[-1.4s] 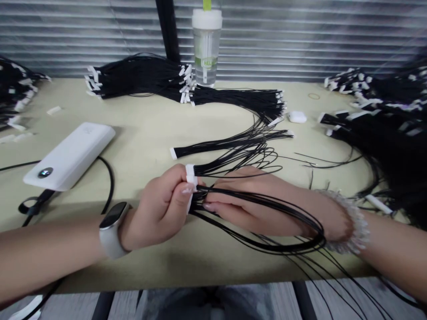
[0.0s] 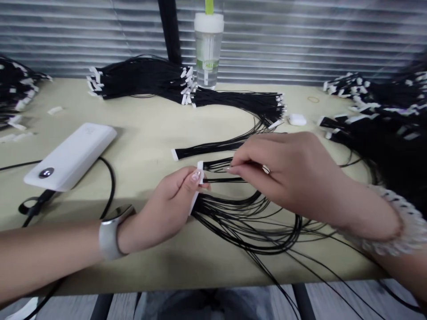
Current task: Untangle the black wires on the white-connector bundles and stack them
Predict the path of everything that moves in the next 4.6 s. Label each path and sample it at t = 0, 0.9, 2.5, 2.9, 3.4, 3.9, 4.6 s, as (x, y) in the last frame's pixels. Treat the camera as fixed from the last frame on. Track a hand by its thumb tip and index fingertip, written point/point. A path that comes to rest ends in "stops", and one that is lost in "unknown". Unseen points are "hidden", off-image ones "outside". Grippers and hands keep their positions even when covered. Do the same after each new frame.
black wire harness with white connectors: (234, 204) (233, 206) (225, 191) (223, 202) (226, 205) (224, 205) (230, 196)
left hand: (202, 171)/(203, 190) (203, 170)/(200, 192) (193, 158)/(196, 176) (199, 165)/(203, 179) (202, 166)/(205, 179) (200, 165)/(203, 177) (204, 168)/(203, 184)
right hand: (238, 165)/(238, 170) (233, 172)/(231, 175) unknown

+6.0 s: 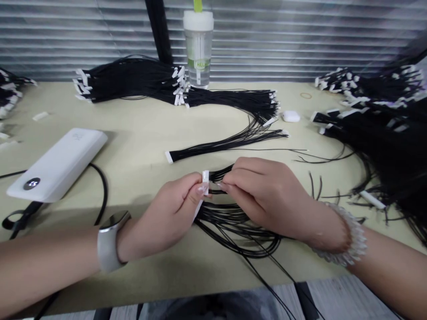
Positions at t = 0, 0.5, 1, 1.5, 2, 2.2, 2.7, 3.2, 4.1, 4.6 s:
black wire harness with white connectors: (231, 212) (231, 213) (224, 193) (227, 207) (226, 209) (225, 210) (226, 210) (228, 201) (231, 210) (233, 218)
left hand: (206, 184)/(201, 201) (207, 187)/(201, 203) (187, 161)/(191, 175) (195, 170)/(197, 184) (198, 175)/(199, 190) (198, 175)/(199, 190) (199, 174)/(201, 186) (198, 168)/(201, 182) (203, 177)/(203, 197) (210, 186)/(207, 205)
right hand: (229, 186)/(230, 191) (228, 185)/(228, 189) (271, 202)/(310, 203) (224, 207)/(233, 229) (218, 203)/(222, 217) (218, 208)/(223, 221) (223, 208)/(234, 220) (278, 134)/(276, 134) (233, 178)/(234, 183) (232, 188)/(239, 195)

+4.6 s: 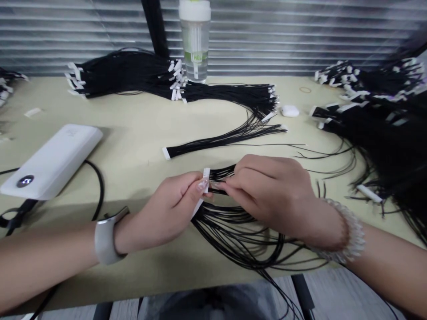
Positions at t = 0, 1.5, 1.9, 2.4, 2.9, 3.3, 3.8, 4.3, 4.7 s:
black wire harness with white connectors: (231, 213) (233, 221) (234, 223) (231, 221) stops
left hand: (208, 182)/(205, 201) (213, 186)/(207, 202) (214, 183)/(208, 201) (211, 179)/(205, 200) (212, 178)/(204, 200) (209, 174)/(202, 198) stops
right hand: (230, 184)/(237, 190) (227, 194)/(242, 204) (226, 197)/(241, 205) (228, 196)/(238, 200) (222, 197)/(234, 200) (227, 186)/(228, 185) (224, 190)/(237, 196) (222, 192)/(234, 195) (223, 188)/(231, 188)

